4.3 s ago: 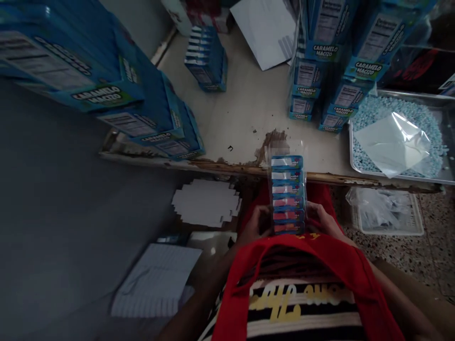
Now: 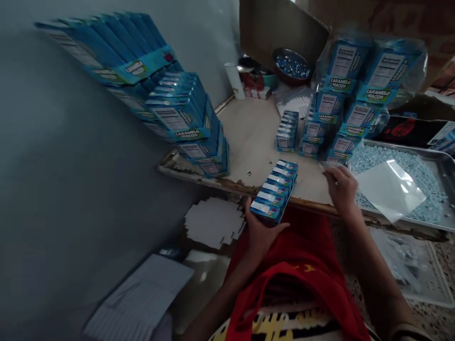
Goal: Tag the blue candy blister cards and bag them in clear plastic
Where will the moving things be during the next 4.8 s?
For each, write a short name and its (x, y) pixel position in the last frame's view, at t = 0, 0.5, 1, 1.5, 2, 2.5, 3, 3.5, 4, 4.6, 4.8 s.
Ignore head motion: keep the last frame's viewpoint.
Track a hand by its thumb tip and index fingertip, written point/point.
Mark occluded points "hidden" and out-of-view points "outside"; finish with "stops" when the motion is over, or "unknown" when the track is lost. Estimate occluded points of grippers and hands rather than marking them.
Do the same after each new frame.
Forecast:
tray of blue candy packs: (265, 165) (280, 210) (278, 204) stops
clear plastic bag: (334, 156) (285, 167) (267, 163) (279, 140) (283, 150) (286, 142) (287, 163) (285, 170) (283, 156) (295, 156) (291, 158)
right hand: (326, 172)/(323, 172) (286, 164)/(286, 164) (266, 159)/(263, 161) (295, 149)/(296, 154) (300, 141)/(301, 145) (270, 128)/(268, 108) (297, 177)/(294, 180) (297, 188)/(296, 192) (297, 176)/(293, 180) (299, 176)/(297, 177) (299, 181)/(296, 182)

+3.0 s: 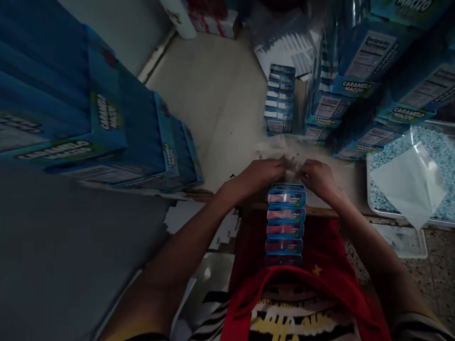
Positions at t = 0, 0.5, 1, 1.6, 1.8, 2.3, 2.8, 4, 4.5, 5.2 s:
clear plastic bag: (286, 156) (284, 165) (283, 153) (302, 152) (294, 153) (282, 166) (280, 161) (264, 142) (272, 154) (287, 196)
left hand: (280, 174)/(279, 179) (270, 185)/(269, 188) (264, 191)/(273, 187) (273, 183)/(270, 175) (282, 179)/(283, 172) (261, 179)/(265, 178) (267, 182)/(266, 187) (258, 203)/(252, 200) (265, 212)/(266, 213) (268, 240)/(270, 231)
right hand: (301, 175)/(297, 178) (302, 189)/(301, 193) (307, 185)/(301, 189) (309, 182)/(306, 183) (305, 183)/(302, 185) (305, 187)/(302, 189) (304, 185)/(303, 187) (306, 202)/(302, 200) (305, 213)/(300, 214) (307, 244)/(313, 249)

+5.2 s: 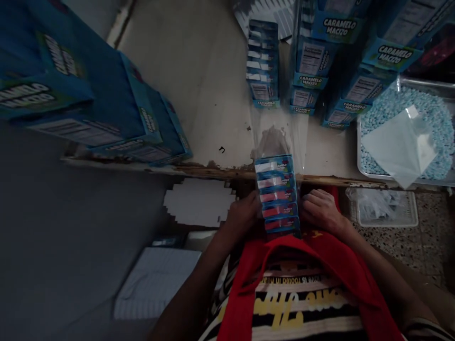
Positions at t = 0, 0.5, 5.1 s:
tray of blue candy packs: (277, 195) (279, 200) (254, 30)
tray of blue candy packs: (39, 57) (39, 57) (283, 196)
clear plastic bag: (279, 166) (277, 192) (253, 24)
left hand: (262, 209)/(265, 201) (270, 234)/(262, 203) (270, 232)/(273, 191)
right hand: (298, 207)/(305, 212) (304, 236)/(299, 212) (296, 128)/(292, 132)

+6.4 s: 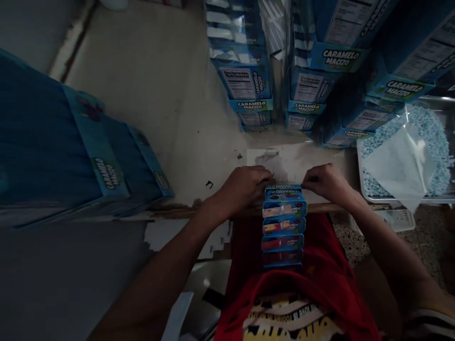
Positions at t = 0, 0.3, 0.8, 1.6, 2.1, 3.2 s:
clear plastic bag: (279, 165) (275, 143) (282, 143) (287, 130) (271, 163) (290, 224)
left hand: (265, 182)/(269, 187) (261, 192)/(265, 193) (255, 204)/(263, 199) (259, 201)/(260, 209) (262, 214)/(259, 212) (280, 287)/(273, 273)
right hand: (303, 184)/(304, 187) (307, 188)/(305, 193) (312, 200)/(308, 205) (309, 211)/(304, 212) (308, 226)/(303, 230) (319, 275)/(318, 250)

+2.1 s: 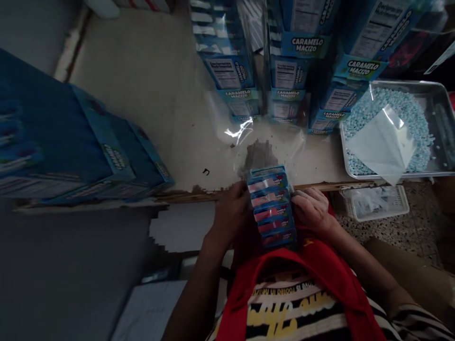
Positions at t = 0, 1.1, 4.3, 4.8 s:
tray of blue candy packs: (272, 207) (281, 206) outside outside
tray of blue candy packs: (60, 137) (60, 137) (114, 145) (259, 187)
clear plastic bag: (259, 147) (280, 199) outside outside
left hand: (256, 195)/(254, 195) (274, 256)/(268, 247) (152, 180)/outside (261, 219)/(213, 198)
right hand: (295, 199)/(291, 204) (309, 246)/(308, 224) unknown

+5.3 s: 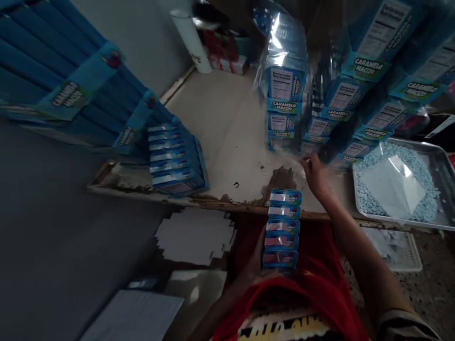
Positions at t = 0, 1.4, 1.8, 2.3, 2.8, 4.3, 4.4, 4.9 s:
tray of blue candy packs: (282, 230) (282, 222) (282, 222) (282, 222) (283, 220) (301, 234) (303, 235) (307, 234)
clear plastic bag: (291, 152) (283, 173) (287, 166) (292, 158) (283, 161) (304, 193) (306, 194) (314, 195)
left hand: (279, 267)/(271, 227) (271, 186)/(273, 189) (263, 191)/(268, 194) (264, 204)/(269, 201) unknown
right hand: (303, 161)/(303, 161) (301, 193)/(303, 199) (305, 195)/(300, 199) (305, 210)/(300, 208) (304, 206)/(300, 208) (322, 236)/(321, 245) (323, 237)/(323, 247) (326, 233)/(325, 235)

